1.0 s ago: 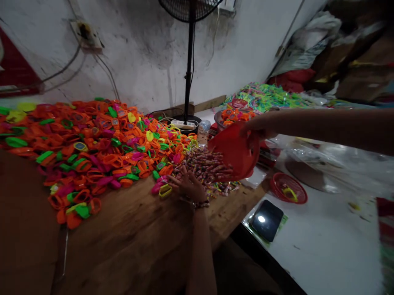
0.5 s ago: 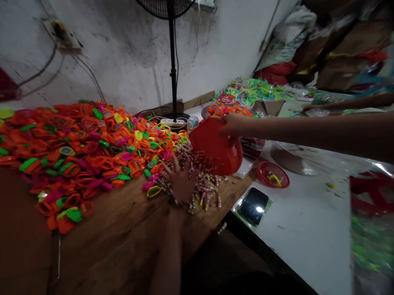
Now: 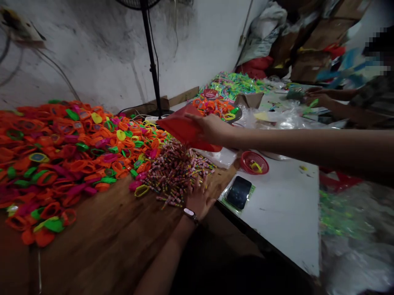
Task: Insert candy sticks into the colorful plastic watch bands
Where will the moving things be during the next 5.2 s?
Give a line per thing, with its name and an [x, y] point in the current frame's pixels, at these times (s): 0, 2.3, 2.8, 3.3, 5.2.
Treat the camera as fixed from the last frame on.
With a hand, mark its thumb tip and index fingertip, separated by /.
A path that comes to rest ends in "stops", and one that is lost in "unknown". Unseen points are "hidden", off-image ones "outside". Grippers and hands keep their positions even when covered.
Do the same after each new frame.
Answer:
red plastic basket: [187, 129] hidden outside hidden hidden
left hand: [213, 198]/[212, 182] [171, 200]/[173, 191] unknown

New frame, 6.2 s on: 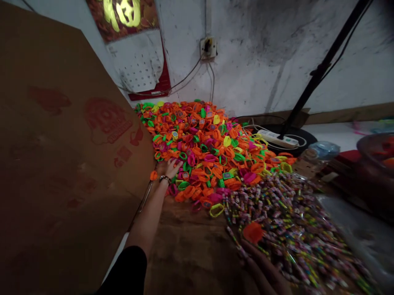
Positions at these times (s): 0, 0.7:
left hand: [180, 163]/[177, 160] [178, 170]/[175, 167]

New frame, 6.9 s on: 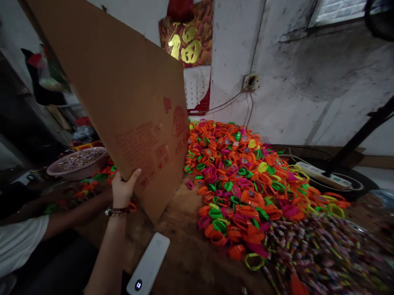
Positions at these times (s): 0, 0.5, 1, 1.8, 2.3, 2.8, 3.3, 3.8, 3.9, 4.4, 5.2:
large cardboard sheet: [126, 107] [143, 109] [197, 147] stops
orange plastic watch band: hidden hidden hidden [233, 236] [256, 252] [272, 267] [281, 275] outside outside [231, 266] [186, 233]
wrapped candy stick: hidden hidden hidden hidden [283, 268] [301, 279] [280, 261] [236, 248] [229, 247] [202, 239] [196, 243]
orange plastic watch band: hidden hidden hidden hidden hidden hidden hidden hidden hidden [248, 253] [245, 262]

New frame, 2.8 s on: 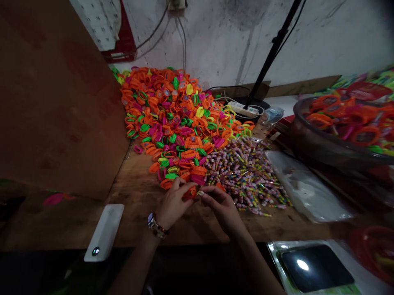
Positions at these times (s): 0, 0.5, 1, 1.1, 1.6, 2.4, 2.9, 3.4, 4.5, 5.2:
orange plastic watch band: [190, 193] [198, 195] [195, 212] [197, 212] [166, 207] [128, 201] stops
wrapped candy stick: [201, 193] [196, 187] [170, 193] [166, 194] [147, 198] [140, 204] stops
orange plastic watch band: hidden hidden hidden hidden [186, 191] [182, 198] [182, 197] [179, 194] [168, 212] [152, 200]
wrapped candy stick: hidden hidden hidden hidden hidden [194, 209] [193, 197] [192, 200] [179, 217] [149, 201]
left hand: [195, 197]/[198, 185] [193, 200]/[201, 192] [194, 213]/[200, 205] [195, 214]/[201, 206] [136, 200]/[144, 188] [181, 203]/[175, 191] [180, 202]/[182, 190] [178, 196]/[174, 187] [168, 212]/[168, 204] [159, 165]/[157, 166]
right hand: [202, 195]/[200, 191] [198, 202]/[194, 197] [199, 212]/[192, 212] [200, 212]/[193, 211] [200, 211]/[194, 199] [195, 212]/[191, 207] [192, 199]/[189, 199] [194, 201]/[192, 199] [179, 214]/[175, 222] [224, 204]/[219, 200]

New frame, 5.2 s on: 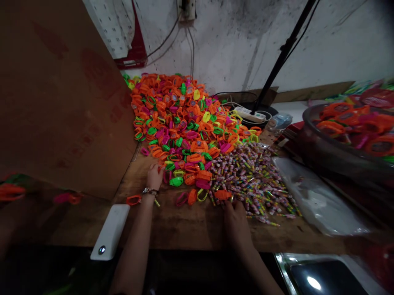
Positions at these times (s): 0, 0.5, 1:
orange plastic watch band: [159, 201] [149, 192] [149, 192]
orange plastic watch band: [159, 169] [174, 182] [185, 187]
wrapped candy stick: hidden [213, 200] [189, 193]
left hand: [165, 167]/[164, 168] [179, 186]/[178, 174] [180, 195]/[188, 182]
right hand: [229, 210]/[224, 205] [211, 199]/[214, 194] [188, 194]/[187, 189]

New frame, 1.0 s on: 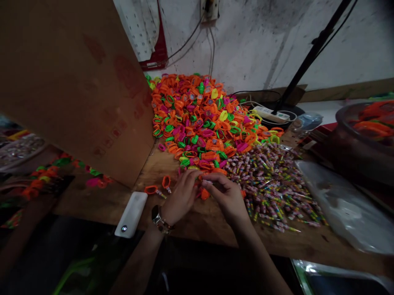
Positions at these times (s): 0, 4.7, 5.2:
gray basin of toy watches: [368, 138] [117, 225] [126, 216]
right hand: [205, 183]/[203, 180] [154, 243]/[158, 222] [181, 216]/[176, 198]

